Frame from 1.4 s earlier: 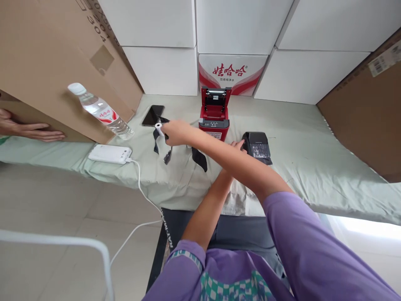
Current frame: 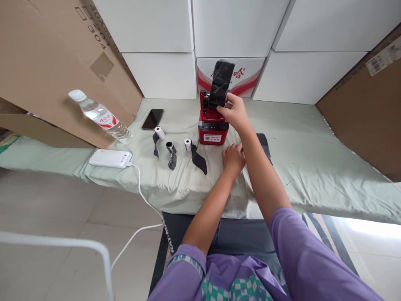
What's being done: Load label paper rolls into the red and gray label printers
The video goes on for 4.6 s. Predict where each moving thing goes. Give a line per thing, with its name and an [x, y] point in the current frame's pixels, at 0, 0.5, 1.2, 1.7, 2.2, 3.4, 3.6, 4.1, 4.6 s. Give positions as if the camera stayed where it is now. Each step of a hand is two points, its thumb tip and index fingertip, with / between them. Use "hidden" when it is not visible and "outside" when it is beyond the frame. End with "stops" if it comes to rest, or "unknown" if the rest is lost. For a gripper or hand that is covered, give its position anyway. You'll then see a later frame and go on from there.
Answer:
gray label printer: [263, 146] [263, 146] [263, 146] [263, 146] [263, 146] [260, 148] [260, 149] [257, 147] [254, 143]
black label roll with white core: [217, 100] [210, 120] [209, 126] [214, 118] stops
right hand: [215, 110]/[213, 105] [217, 116]/[212, 115] [217, 128]/[210, 127] [218, 87]/[216, 95] [212, 112]/[213, 121] [279, 132]/[269, 127] [289, 133]/[276, 131] [268, 134]/[258, 130] [258, 145]/[254, 140]

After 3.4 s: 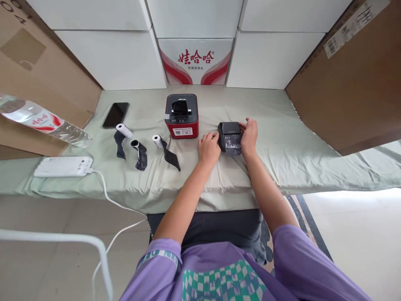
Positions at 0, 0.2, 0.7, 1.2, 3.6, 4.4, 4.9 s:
black label roll with white core: [159, 141] [159, 141] [159, 141] [159, 141] [238, 122] [228, 126] [228, 129]
thin black label roll with white core: hidden hidden [228, 131] [228, 130] [144, 119] stops
right hand: [249, 119]/[241, 115] [257, 120]/[247, 118] [239, 122]/[231, 119] [232, 133]/[228, 129] [224, 122]/[213, 127] [232, 128]/[229, 122] [231, 115]/[232, 104]

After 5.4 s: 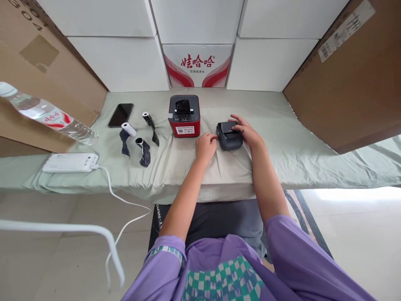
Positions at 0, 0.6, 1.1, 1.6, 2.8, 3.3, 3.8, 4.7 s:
crinkled black label roll with wide core: [143, 146] [143, 146] [143, 146] [143, 146] [143, 146] [143, 146] [143, 146] [146, 138]
black label roll with white core: [182, 107] [182, 107] [182, 107] [182, 107] [139, 120] [125, 116] [139, 134] [155, 143]
left hand: [212, 140]/[219, 138] [196, 131]/[200, 123] [173, 116]/[168, 115] [173, 112]/[168, 108] [140, 112]/[136, 107] [121, 110]/[117, 102] [135, 135]/[134, 129] [147, 139]/[147, 139]
right hand: [232, 129]/[229, 115] [236, 121]/[238, 109] [236, 120]/[237, 113] [235, 120]/[236, 113] [232, 120]/[233, 113] stops

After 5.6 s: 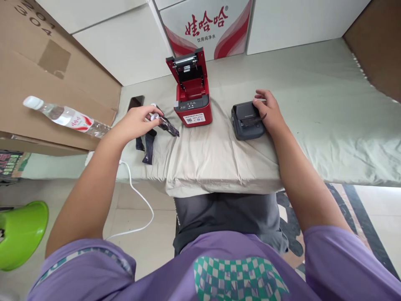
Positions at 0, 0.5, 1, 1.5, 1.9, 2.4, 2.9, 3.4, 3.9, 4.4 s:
crinkled black label roll with wide core: [157, 120] [161, 122] [159, 121] [158, 127] [155, 129] [158, 125] [170, 138] [190, 132] [192, 122] [195, 109]
left hand: [160, 121]/[162, 117] [161, 124]/[167, 119] [160, 123]/[166, 118] [153, 126]/[164, 121] [151, 130]/[162, 122] [156, 125]/[163, 123] [169, 137]/[171, 138] [194, 123]/[190, 126] [193, 110]/[187, 118] [204, 106]/[193, 101]
right hand: [252, 99]/[252, 92] [252, 98]/[251, 91] [251, 99]/[252, 93] [251, 98]/[251, 93] [250, 97]/[253, 92] [250, 98]/[253, 92] [254, 101]/[253, 92] [200, 135]/[194, 120] [212, 131]/[206, 121] [210, 131]/[223, 98]

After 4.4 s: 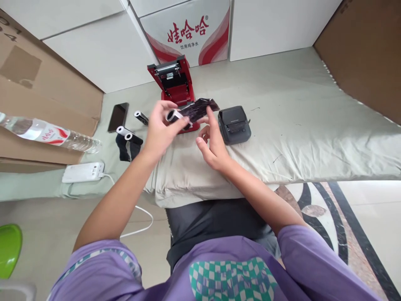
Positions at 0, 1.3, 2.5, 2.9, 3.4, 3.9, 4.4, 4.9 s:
red label printer: [177, 95] [177, 95] [182, 108] stops
crinkled black label roll with wide core: [180, 117] [177, 106] [175, 102] stops
left hand: [188, 114]/[177, 109] [182, 104]/[181, 104] [175, 107]/[181, 103] [172, 103]/[176, 102] [166, 91]/[167, 88] [164, 103]/[157, 85] [165, 104]/[158, 87] [163, 102]/[157, 90]
right hand: [196, 139]/[206, 106] [204, 130]/[202, 116] [207, 127]/[204, 116] [202, 114]/[202, 108] [187, 89]/[189, 83] [188, 92]/[189, 85] [189, 94]/[190, 86] [199, 79]/[201, 72]

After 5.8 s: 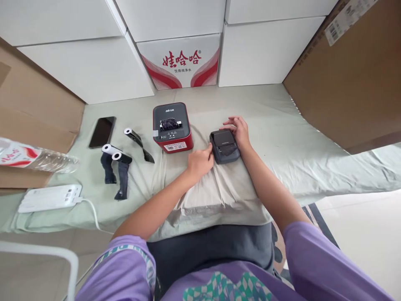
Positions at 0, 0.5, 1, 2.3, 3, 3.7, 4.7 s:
black label roll with white core: hidden hidden hidden [224, 138] [222, 136] [225, 136] [142, 149]
left hand: [209, 153]/[211, 144] [206, 149]/[209, 145] [207, 149]/[210, 145] [208, 149]/[211, 145] [209, 148]/[212, 144] [208, 147]/[212, 144] [212, 152]/[213, 153]
right hand: [235, 113]/[231, 119] [243, 112]/[237, 119] [252, 110]/[243, 116] [250, 110]/[241, 103] [225, 140]/[223, 135] [227, 139]/[224, 134] [152, 151]/[148, 148]

